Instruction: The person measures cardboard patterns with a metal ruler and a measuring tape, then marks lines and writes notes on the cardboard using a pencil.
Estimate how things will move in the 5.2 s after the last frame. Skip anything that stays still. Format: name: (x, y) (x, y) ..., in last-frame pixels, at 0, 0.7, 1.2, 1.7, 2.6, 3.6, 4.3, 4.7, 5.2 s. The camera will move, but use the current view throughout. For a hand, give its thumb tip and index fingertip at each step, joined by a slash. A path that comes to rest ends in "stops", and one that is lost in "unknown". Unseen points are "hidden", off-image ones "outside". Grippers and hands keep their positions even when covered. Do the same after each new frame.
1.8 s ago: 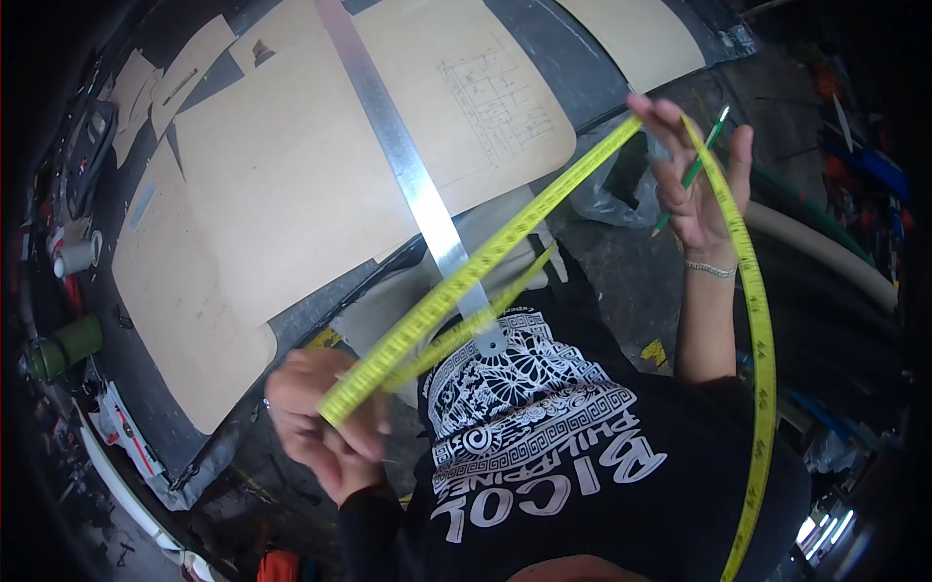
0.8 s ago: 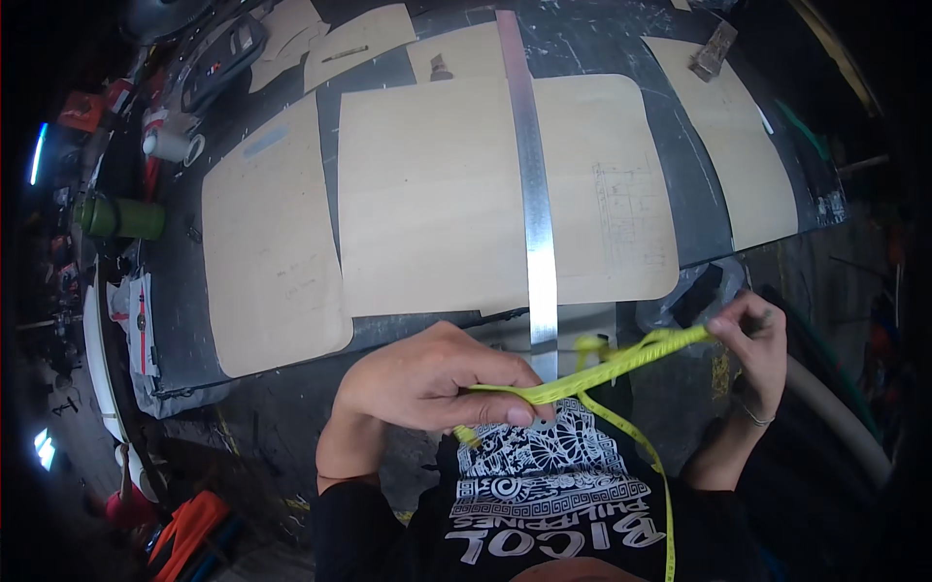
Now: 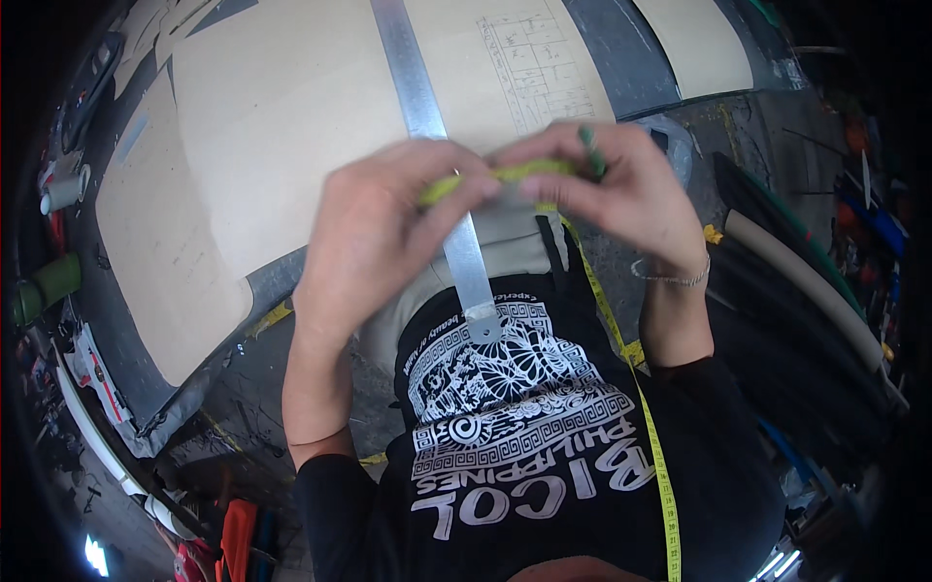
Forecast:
yellow measuring tape: (517, 172) (498, 142) (499, 134) (500, 143) (499, 150) (499, 142) (501, 140) (487, 143) (496, 150)
green pencil: (591, 150) (571, 125) (572, 94) (568, 106) (568, 116) (564, 97) (577, 143) (576, 108) (593, 111)
left hand: (488, 205)/(479, 176) (444, 180)/(436, 145) (454, 170)/(442, 147) (460, 167)/(447, 155) (457, 170)/(443, 164) (457, 157)/(439, 154) (460, 157)/(444, 152) (463, 155)/(445, 149) (469, 164)/(452, 160)
right hand: (526, 195)/(509, 157) (545, 146)/(539, 117) (555, 117)/(569, 111) (547, 128)/(566, 116) (545, 139)/(560, 114) (540, 120)/(557, 101) (651, 108)/(547, 98) (518, 111)/(518, 95) (529, 120)/(544, 107)

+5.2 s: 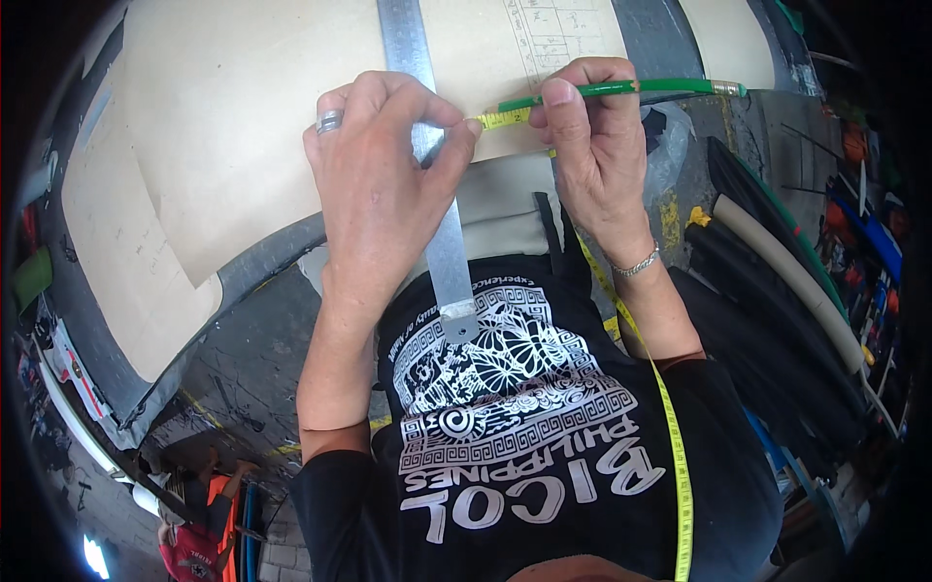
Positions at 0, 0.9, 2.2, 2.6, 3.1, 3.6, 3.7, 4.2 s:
yellow measuring tape: (504, 118) (496, 122) outside outside (637, 43) outside stops
green pencil: (619, 87) (594, 130) (579, 15) (578, 17) outside outside stops
left hand: (470, 132)/(451, 126) (472, 139)/(450, 133) (429, 15)/(413, 19) (428, 17)/(413, 19) (437, 14)/(419, 13) (439, 15)/(418, 15) (439, 15)/(417, 15) (439, 20)/(424, 19)
right hand: (547, 88)/(562, 76) (523, 115)/(527, 92) (556, 6)/(561, 9) (553, 7)/(560, 9) outside outside outside outside

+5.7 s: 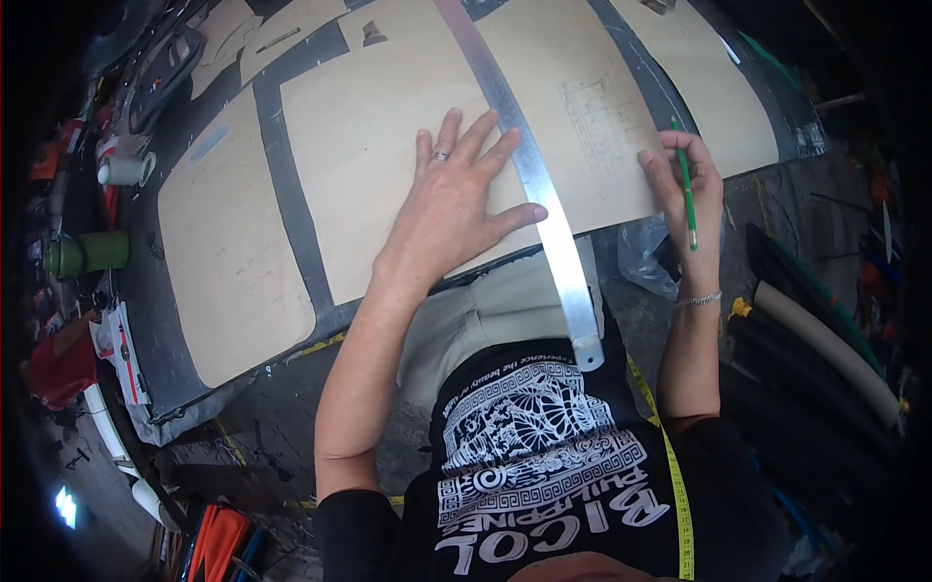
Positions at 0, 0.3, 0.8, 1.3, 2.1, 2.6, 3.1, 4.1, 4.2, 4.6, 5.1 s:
green pencil: (687, 192) (723, 189) (627, 235) (628, 255) (626, 262) (627, 263) (628, 260) (659, 232) (639, 289) (631, 289) (623, 287)
long metal ruler: (530, 167) (541, 177) (544, 199) (550, 197) hidden hidden (548, 193) (546, 155) (548, 167) (562, 132) (562, 144)
large cardboard sheet with pencil diagram: (459, 138) (471, 136) (487, 167) (487, 167) (487, 167) (487, 167) (487, 167) (487, 167) (487, 167) (472, 161) (468, 196)
left hand: (541, 216)/(513, 138) (542, 213)/(512, 133) (535, 227)/(505, 121) (538, 232)/(517, 118) unknown
right hand: (647, 155)/(656, 144) (704, 144)/(698, 119) (600, 216)/(609, 201) (595, 237)/(609, 234) (596, 239)/(607, 235) (594, 240)/(605, 236) (595, 238)/(605, 232) (616, 197)/(612, 164) (589, 274)/(600, 216) (607, 290)/(614, 222) (585, 284)/(604, 198)

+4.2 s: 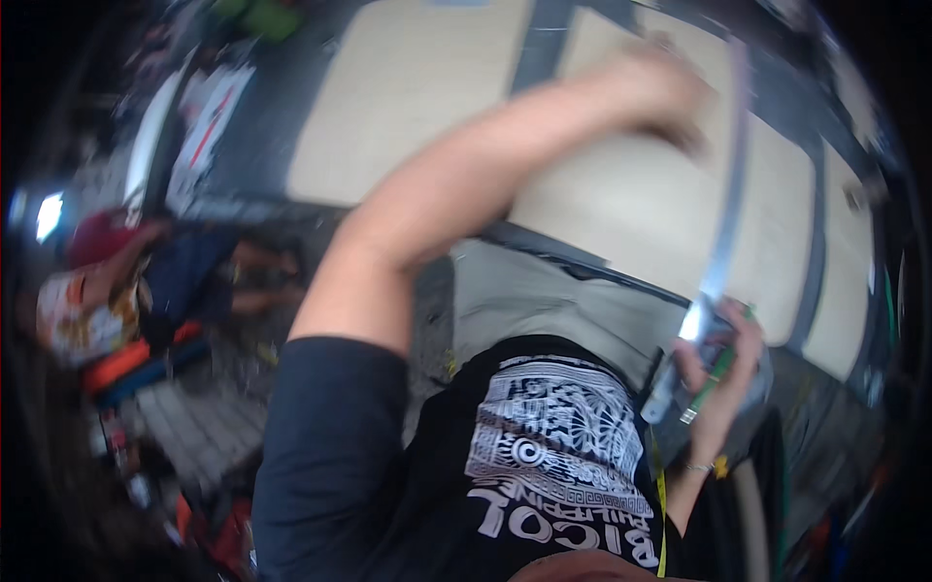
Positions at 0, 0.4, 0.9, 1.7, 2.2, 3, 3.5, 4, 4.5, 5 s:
green pencil: (717, 374) (713, 369) (717, 362) (691, 365) (678, 338) (692, 339) (743, 378) (768, 283) (765, 278) (757, 306)
long metal ruler: (724, 240) (744, 221) (743, 230) (726, 237) (711, 236) (724, 236) (718, 242) stops
large cardboard sheet with pencil diagram: (663, 196) (650, 186) (636, 210) (639, 229) (628, 239) stops
left hand: (695, 157)/(686, 110) (615, 53)/(608, 31) (536, 181)/(546, 165) (541, 286)/(548, 239) (691, 238)/(713, 185) (701, 244)/(747, 174) (704, 258)/(745, 177) (703, 258)/(746, 179) unknown
right hand: (689, 337)/(729, 301) (696, 357)/(737, 313) (693, 341)/(747, 292) (677, 339)/(712, 301) (663, 323)/(696, 287) (671, 322)/(701, 293) (734, 334)/(752, 300) (764, 250)/(763, 252) (755, 253)/(757, 247) (752, 278)/(751, 275)

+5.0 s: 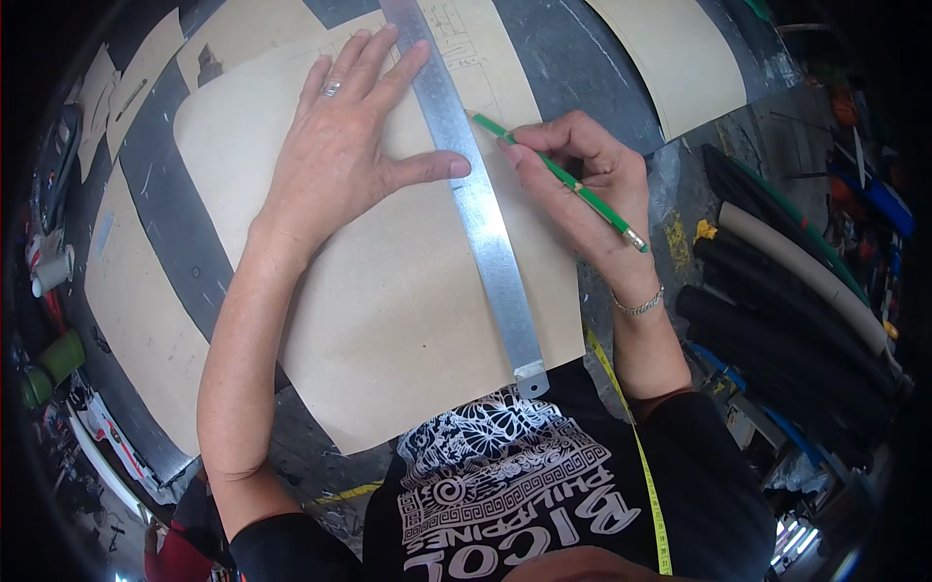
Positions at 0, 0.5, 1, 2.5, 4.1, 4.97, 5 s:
green pencil: (561, 175) (517, 236) (483, 247) (511, 148) hidden (578, 116) (575, 119)
long metal ruler: (460, 150) (431, 160) (429, 152) hidden hidden hidden hidden
left hand: (460, 172)/(424, 51) (427, 172)/(395, 56) (427, 177)/(403, 55) unknown
right hand: (523, 156)/(523, 148) (472, 229)/(474, 185) (443, 274)/(448, 215) (486, 142)/(486, 129) (526, 101)/(519, 95) (549, 97)/(543, 93) (548, 98)/(542, 94)

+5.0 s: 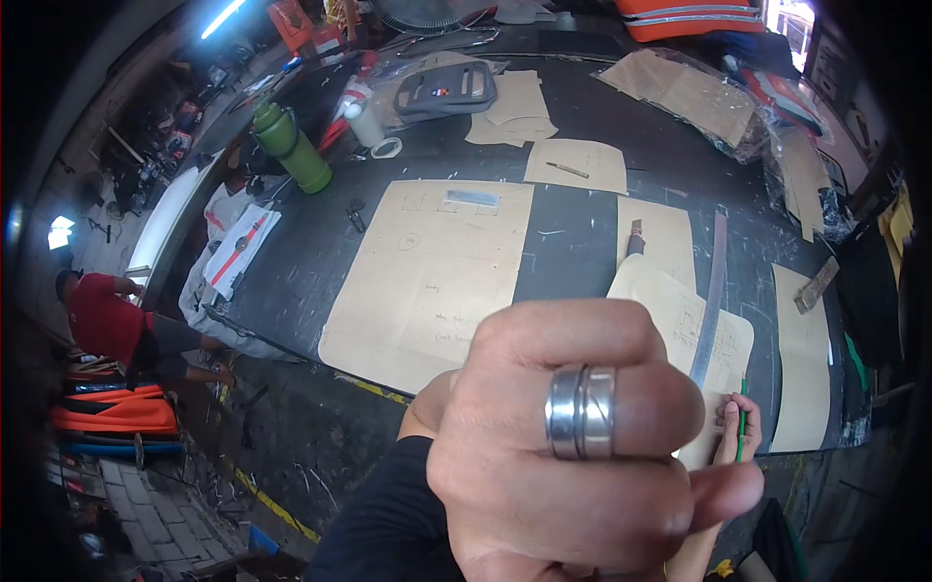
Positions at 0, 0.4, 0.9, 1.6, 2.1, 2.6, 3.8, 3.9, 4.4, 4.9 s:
left hand: outside (816, 519)/(764, 499) outside/(695, 567) (701, 507)/(613, 501) (657, 548)/(579, 563) (734, 436)/(669, 476) (681, 474)/(564, 517) (686, 480)/(566, 519) (698, 516)/(566, 540) (582, 213)/(434, 184)

